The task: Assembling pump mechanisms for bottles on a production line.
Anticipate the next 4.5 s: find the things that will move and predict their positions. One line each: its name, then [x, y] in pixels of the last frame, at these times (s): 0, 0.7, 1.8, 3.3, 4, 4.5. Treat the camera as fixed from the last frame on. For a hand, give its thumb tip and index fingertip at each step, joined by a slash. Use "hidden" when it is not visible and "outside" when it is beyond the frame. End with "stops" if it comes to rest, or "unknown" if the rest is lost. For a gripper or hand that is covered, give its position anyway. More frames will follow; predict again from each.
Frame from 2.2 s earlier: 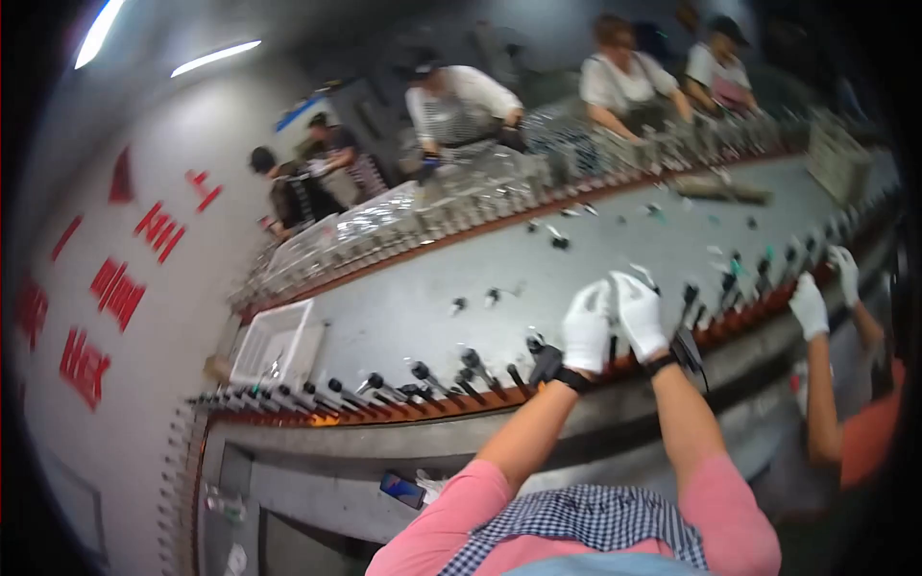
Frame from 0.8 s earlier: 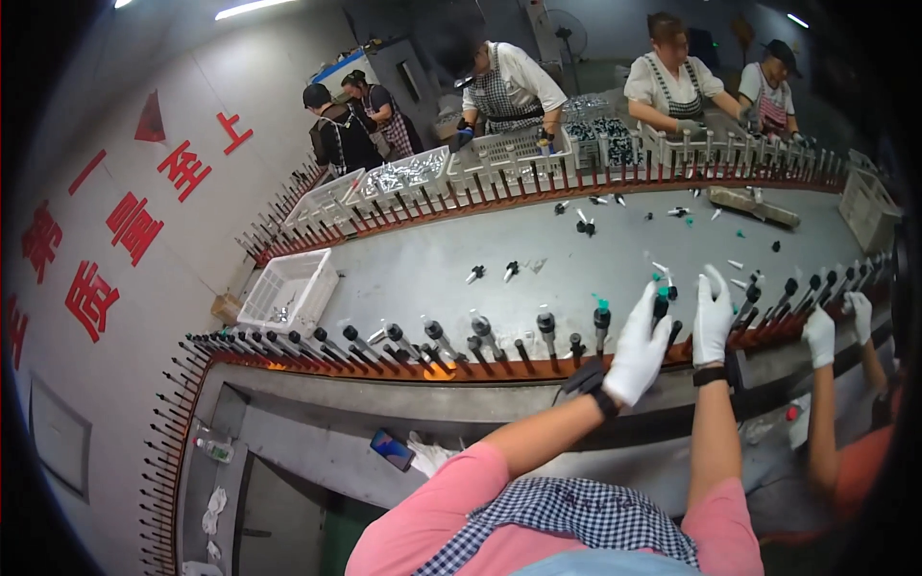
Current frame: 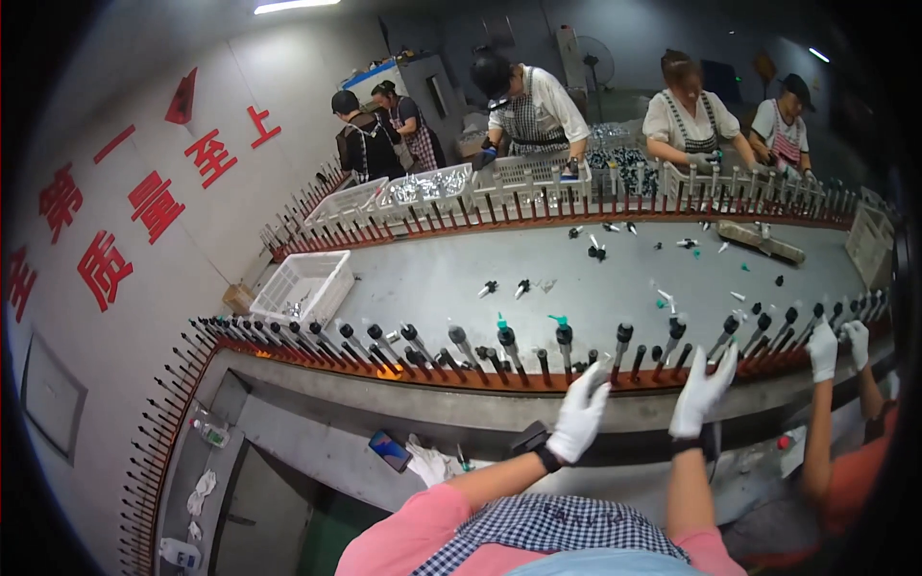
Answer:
left hand: [602, 384]/[594, 361] [624, 301]/[615, 287] [600, 368]/[589, 348] [666, 320]/[674, 311] [626, 303]/[621, 295] [586, 369]/[576, 351]
right hand: [704, 352]/[735, 344] [663, 308]/[657, 308] [682, 380]/[694, 363] [723, 286]/[719, 281] [709, 290]/[706, 287] [723, 362]/[738, 350]

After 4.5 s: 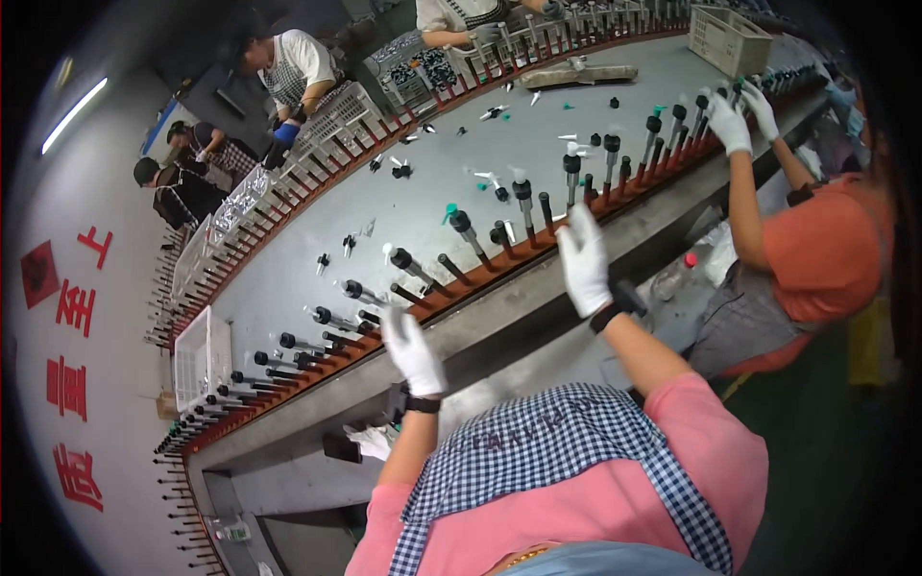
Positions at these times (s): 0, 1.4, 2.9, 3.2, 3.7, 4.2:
left hand: [407, 317]/[389, 304] [467, 192]/[456, 176] [452, 306]/[448, 292] [495, 199]/[471, 178] [416, 228]/[427, 238] [434, 311]/[406, 295]
right hand: [559, 230]/[572, 208] [495, 161]/[497, 153] [553, 194]/[579, 170] [524, 147]/[520, 159] [527, 149]/[520, 150] [558, 201]/[581, 174]

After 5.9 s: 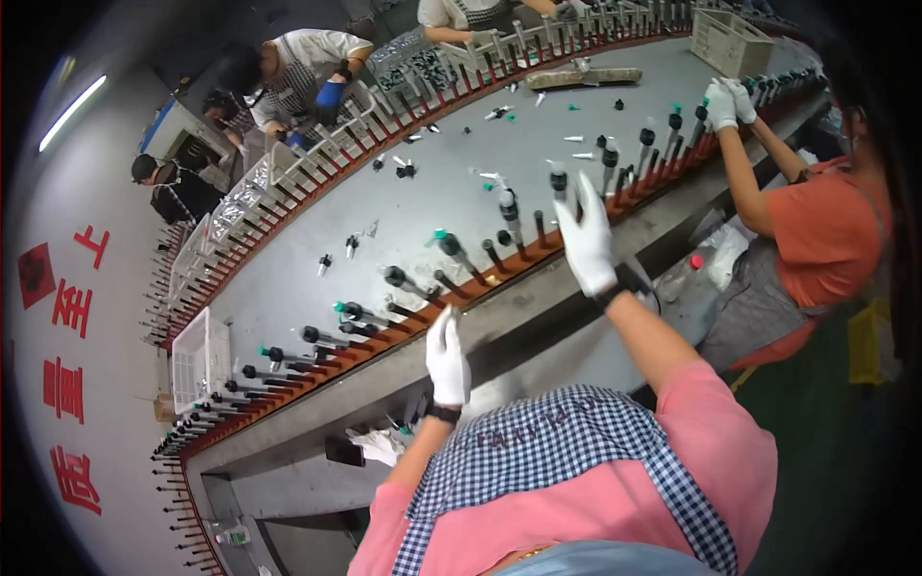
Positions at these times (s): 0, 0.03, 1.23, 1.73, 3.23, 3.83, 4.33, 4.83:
black pump with green nozzle: hidden hidden hidden hidden [573, 162] [573, 162] [435, 222] [391, 272]
black pump with green nozzle: hidden hidden hidden hidden [690, 114] [690, 114] [690, 114] [566, 159]
left hand: [448, 318]/[444, 304] [458, 302]/[452, 287] [451, 209]/[459, 221] [433, 305]/[426, 290] [481, 213]/[485, 201] [500, 231]/[483, 205] [446, 203]/[458, 215] [514, 208]/[483, 187]
right hand: [555, 210]/[572, 183] [552, 188]/[570, 161] [477, 183]/[478, 183] [527, 228]/[547, 201] [498, 187]/[482, 175] [545, 155]/[553, 134] [491, 186]/[490, 172] [545, 151]/[548, 142]

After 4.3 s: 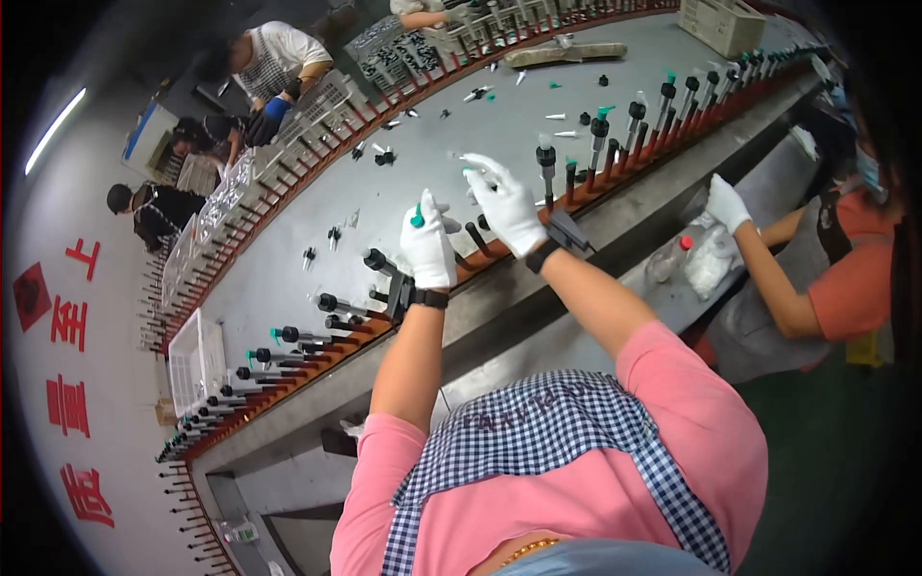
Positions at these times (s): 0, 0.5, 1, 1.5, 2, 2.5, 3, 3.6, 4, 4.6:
black pump with green nozzle: [419, 219] [377, 273] [377, 273] [377, 273] [377, 273] hidden hidden hidden hidden hidden
black pump with green nozzle: [599, 127] [552, 148] [496, 191] [430, 231] [430, 231] [430, 231] [430, 231] [430, 231] hidden hidden
black pump with green nozzle: [668, 91] [668, 91] [668, 91] [522, 155] [458, 225] [288, 334] stops
black pump with green nozzle: hidden hidden hidden hidden hidden [630, 126] [630, 126] [538, 166] [480, 196] [419, 255]
left hand: [429, 199]/[443, 210] [500, 202]/[468, 181] [428, 208]/[434, 209] [483, 222]/[465, 201] [441, 227]/[438, 227] [490, 190]/[479, 180] [461, 270]/[454, 256] [504, 180]/[508, 202] [445, 227]/[449, 229] [492, 189]/[490, 196]
right hand: [476, 179]/[474, 165] [531, 140]/[534, 130] [465, 190]/[464, 182] [512, 156]/[517, 139] [477, 204]/[473, 182] [513, 153]/[514, 139] [559, 226]/[573, 198] [515, 157]/[506, 149] [497, 208]/[498, 185] [504, 151]/[501, 145]

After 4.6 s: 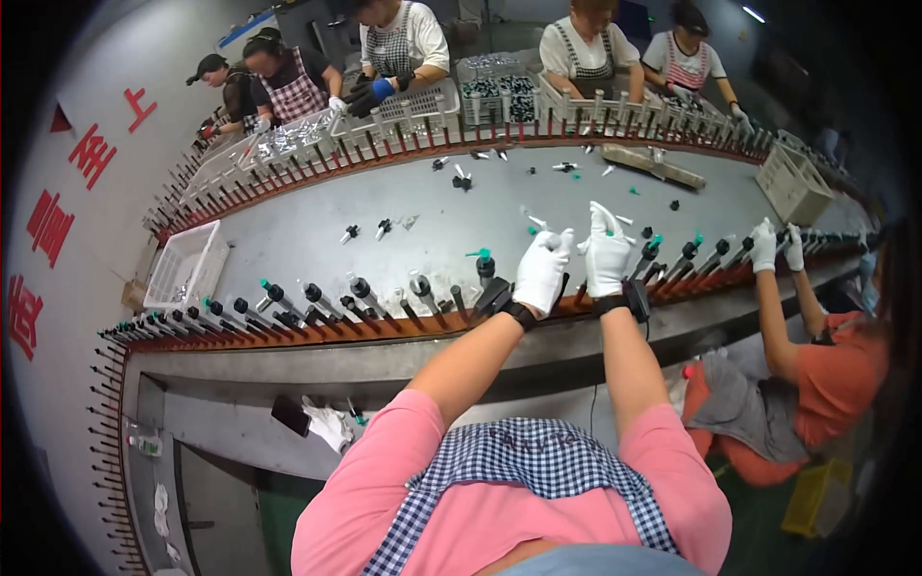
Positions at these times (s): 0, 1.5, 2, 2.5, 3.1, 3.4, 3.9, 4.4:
left hand: [577, 242]/[569, 248] [374, 271]/[376, 273] [368, 328]/[358, 316] [458, 246]/[460, 254] [545, 246]/[536, 236] [508, 233]/[511, 255] [483, 315]/[478, 297] [493, 243]/[494, 248]
right hand: [600, 217]/[598, 210] [575, 297]/[596, 278] [559, 293]/[571, 277] [500, 250]/[498, 243] [582, 211]/[565, 229] [550, 218]/[535, 237] [596, 277]/[613, 264] [556, 276]/[565, 258]

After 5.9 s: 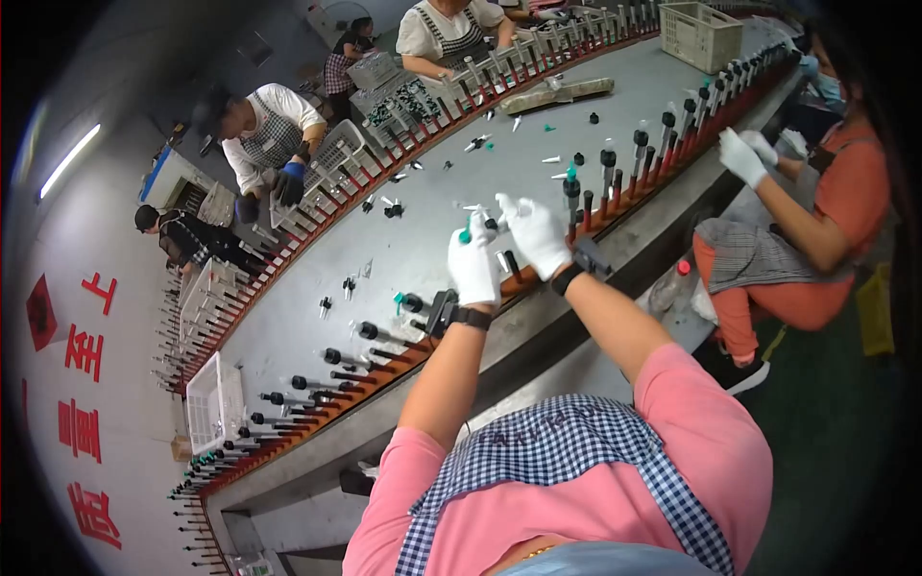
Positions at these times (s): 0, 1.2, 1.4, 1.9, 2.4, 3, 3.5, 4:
black pump with green nozzle: [465, 236] [362, 345] [362, 345] [362, 345] [362, 345] hidden hidden hidden
black pump with green nozzle: [572, 186] [448, 241] [418, 266] [292, 399] [292, 399] [292, 399] [292, 399] hidden
black pump with green nozzle: hidden [628, 149] [628, 149] [628, 149] [570, 171] [502, 225] [502, 225] [398, 290]
left hand: [472, 221]/[479, 231] [470, 243]/[476, 231] [440, 268]/[442, 251] [479, 273]/[475, 251] [474, 323]/[471, 300] [469, 242]/[464, 239] [444, 322]/[432, 310] [402, 272]/[415, 283]
right hand: [497, 200]/[500, 219] [479, 225]/[464, 216] [460, 253]/[441, 239] [506, 202]/[496, 187] [556, 189]/[551, 173] [538, 181]/[540, 162] [554, 228]/[562, 207] [488, 217]/[486, 203]

